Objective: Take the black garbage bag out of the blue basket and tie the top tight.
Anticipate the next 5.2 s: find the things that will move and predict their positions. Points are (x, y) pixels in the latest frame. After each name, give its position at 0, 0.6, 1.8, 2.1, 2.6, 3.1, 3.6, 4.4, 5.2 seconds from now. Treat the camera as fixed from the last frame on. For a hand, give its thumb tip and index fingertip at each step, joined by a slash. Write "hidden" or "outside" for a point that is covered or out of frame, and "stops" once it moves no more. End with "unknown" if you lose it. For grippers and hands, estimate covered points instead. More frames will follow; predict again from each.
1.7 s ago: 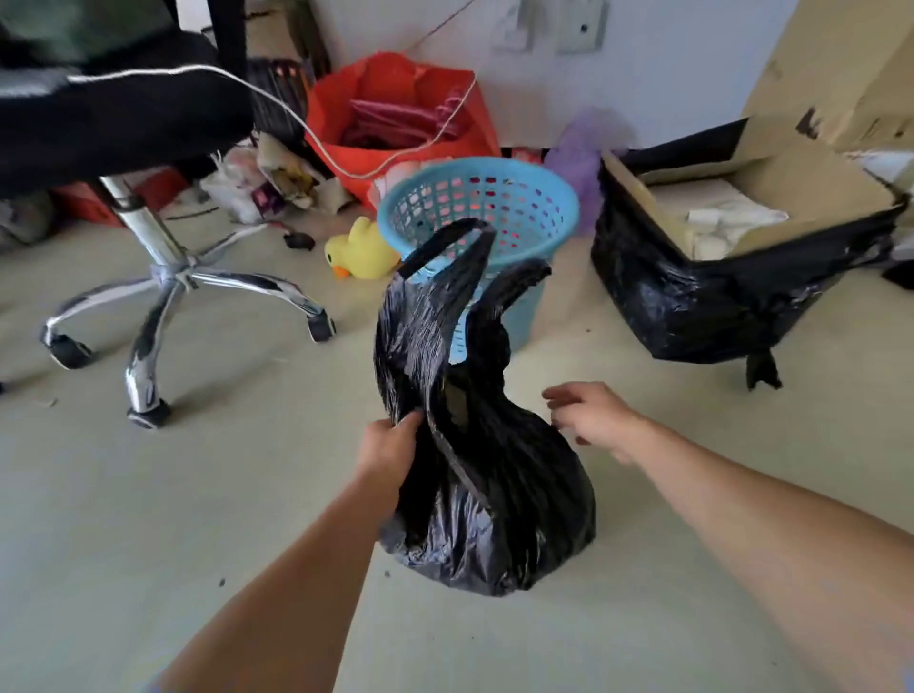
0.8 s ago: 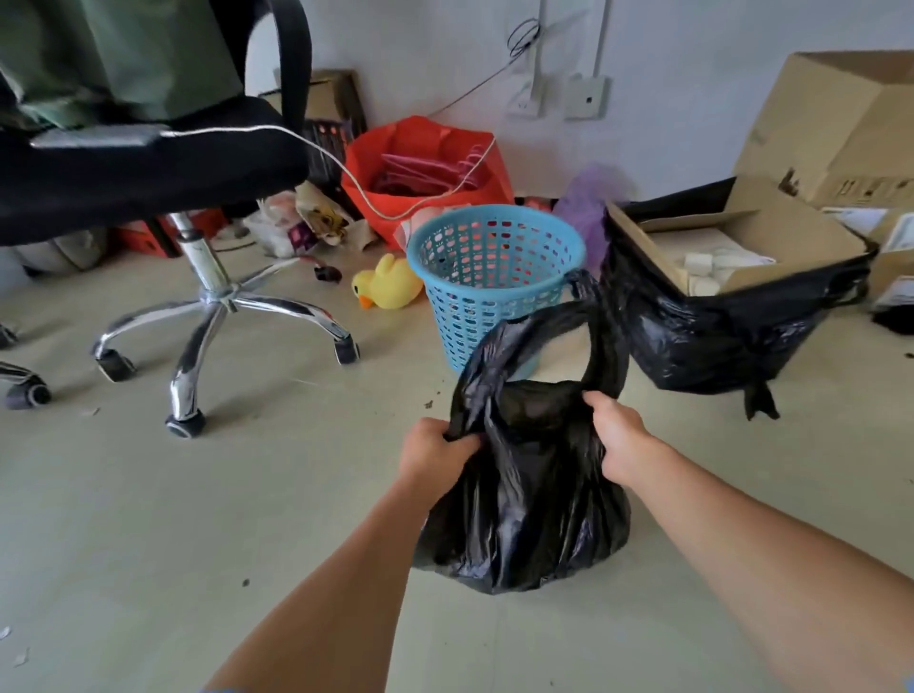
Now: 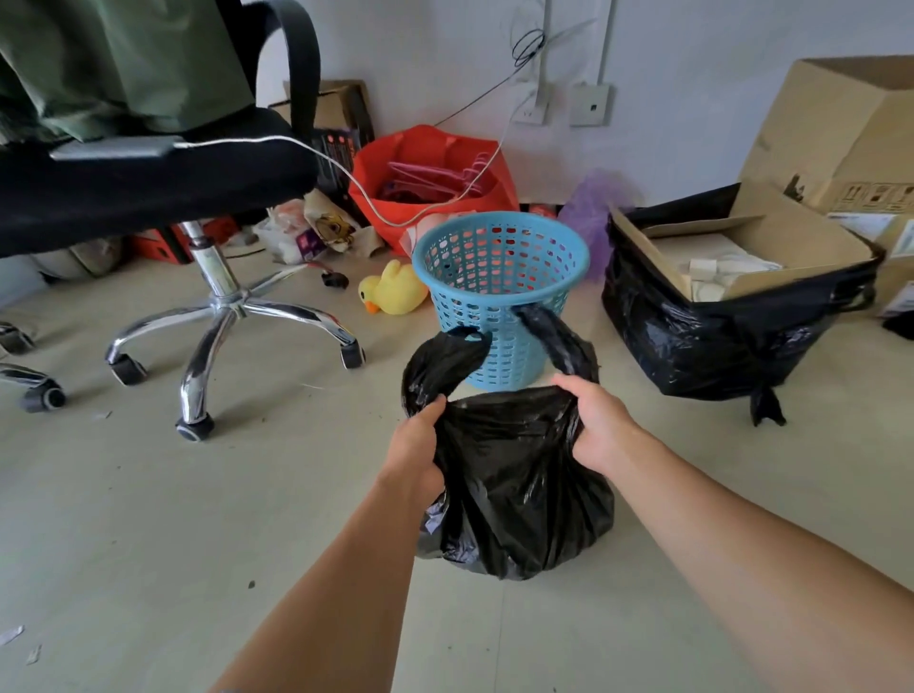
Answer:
black garbage bag: (517, 479) (521, 510) (514, 510) (517, 517) (511, 518) (507, 501) (509, 516) (499, 515) (527, 549)
left hand: (452, 399)/(463, 407) (494, 439)/(481, 458) (467, 415)/(487, 437) (503, 421)/(517, 438) (457, 434)/(463, 428) (429, 397)/(421, 403) (508, 448)/(464, 475) (459, 451)/(455, 476) (481, 398)/(474, 393)
right hand: (543, 383)/(537, 388) (539, 448)/(531, 450) (497, 409)/(496, 418) (516, 409)/(533, 423) (515, 389)/(525, 417) (585, 382)/(576, 384) (621, 386)/(616, 387) (528, 397)/(545, 431) (478, 476)/(521, 461)

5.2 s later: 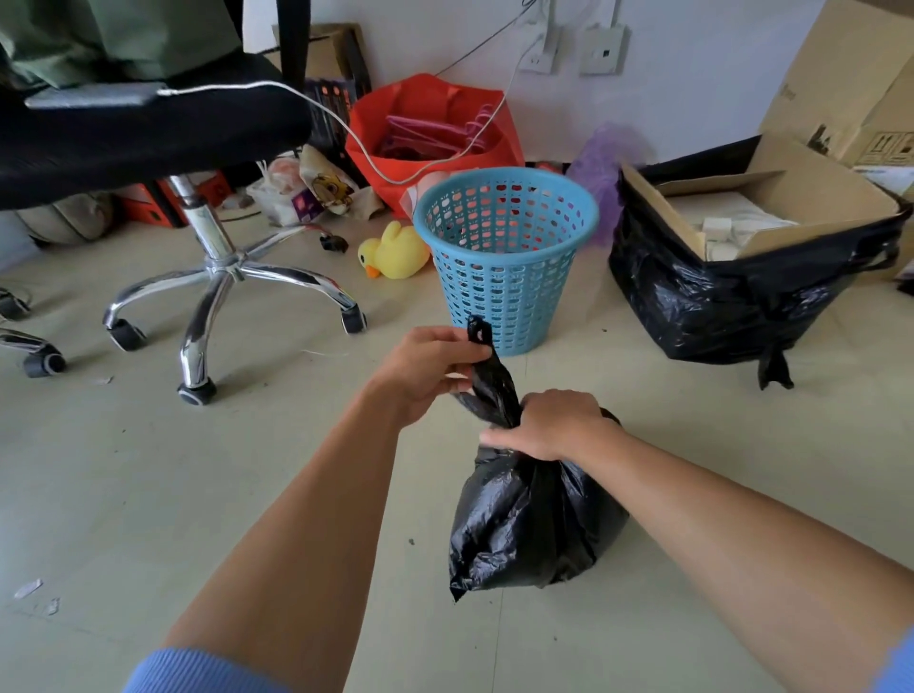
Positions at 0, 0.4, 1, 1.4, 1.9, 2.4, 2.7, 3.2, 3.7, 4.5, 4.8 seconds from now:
black garbage bag: (531, 507) (532, 517) (505, 487) (504, 485) (521, 499) (498, 526) (509, 539) (511, 540) (508, 548) (502, 531) (506, 518)
left hand: (486, 358)/(479, 353) (460, 356)/(452, 377) (471, 395)/(476, 400) (481, 415)/(479, 418) (513, 428)/(511, 427) (457, 432)/(456, 437) (513, 440)/(514, 430) (505, 438)/(517, 411) (546, 435)/(524, 450) (490, 423)/(494, 412) (483, 417)/(494, 399)
right hand: (482, 437)/(525, 423) (474, 425)/(494, 424) (534, 372)/(527, 396) (518, 380)/(517, 385) (543, 375)/(551, 375) (524, 382)/(527, 402) (569, 361)/(552, 391) (567, 372)/(556, 399) (567, 386)/(560, 405) (546, 384)/(540, 400) (540, 376)/(534, 393)

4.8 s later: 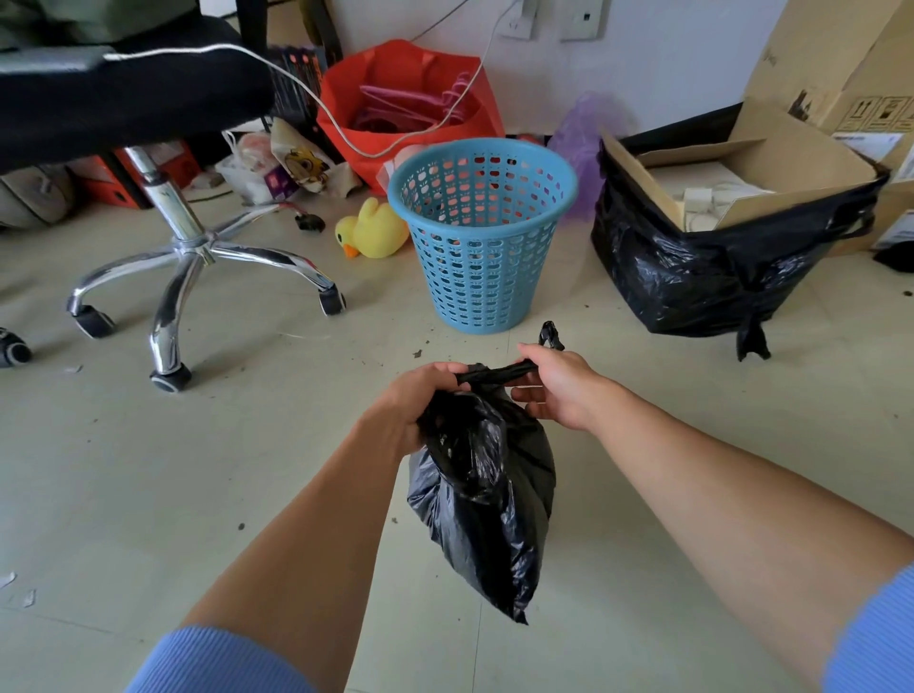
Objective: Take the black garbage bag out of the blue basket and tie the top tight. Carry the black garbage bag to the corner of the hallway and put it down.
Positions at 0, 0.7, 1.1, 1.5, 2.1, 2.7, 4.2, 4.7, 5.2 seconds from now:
black garbage bag: (486, 493) (491, 504) (475, 510) (486, 503) (474, 485) (489, 488) (752, 434) hidden hidden
left hand: (461, 394)/(471, 376) (457, 410)/(457, 391) (467, 408)/(466, 388) (454, 420)/(451, 406) (427, 389)/(444, 377) (464, 411)/(467, 400) (351, 501)/(347, 516) unknown
right hand: (519, 351)/(513, 369) (519, 361)/(513, 377) (540, 355)/(533, 371) (524, 361)/(516, 382) (520, 347)/(508, 368) (559, 331)/(551, 344) (746, 283)/(908, 505) unknown

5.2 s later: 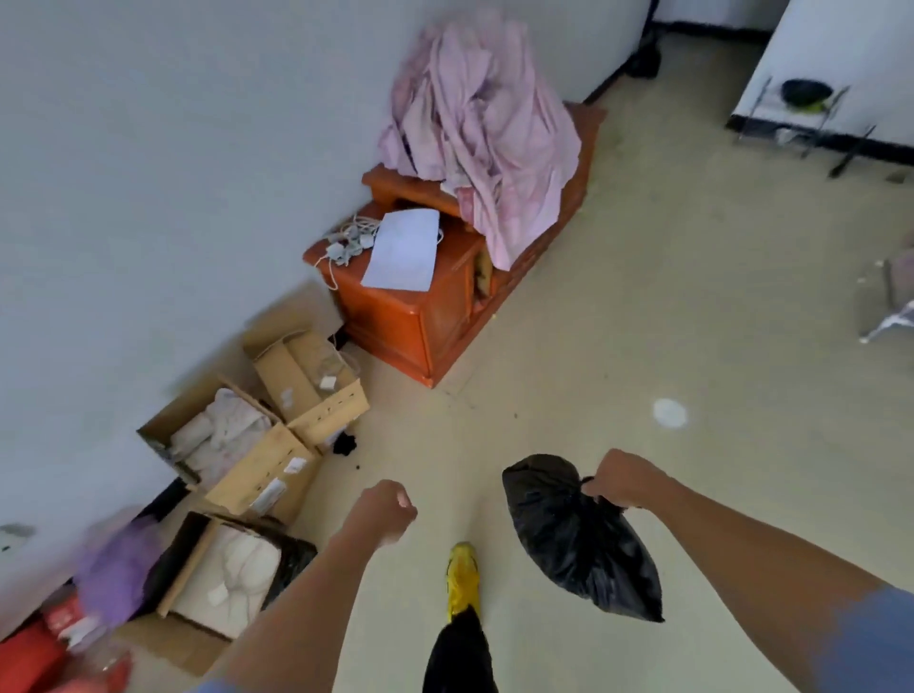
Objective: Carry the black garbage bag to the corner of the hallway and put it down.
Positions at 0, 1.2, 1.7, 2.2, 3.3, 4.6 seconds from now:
black garbage bag: (578, 539) (739, 162) (757, 71) (781, 39) outside outside
left hand: (413, 511)/(409, 513) (645, 122)/(636, 130) (690, 47)/(687, 47) (720, 8)/(713, 14) outside outside
right hand: (586, 491)/(607, 507) (753, 136)/(765, 135) (771, 55)/(782, 51) (781, 25)/(788, 25) outside outside

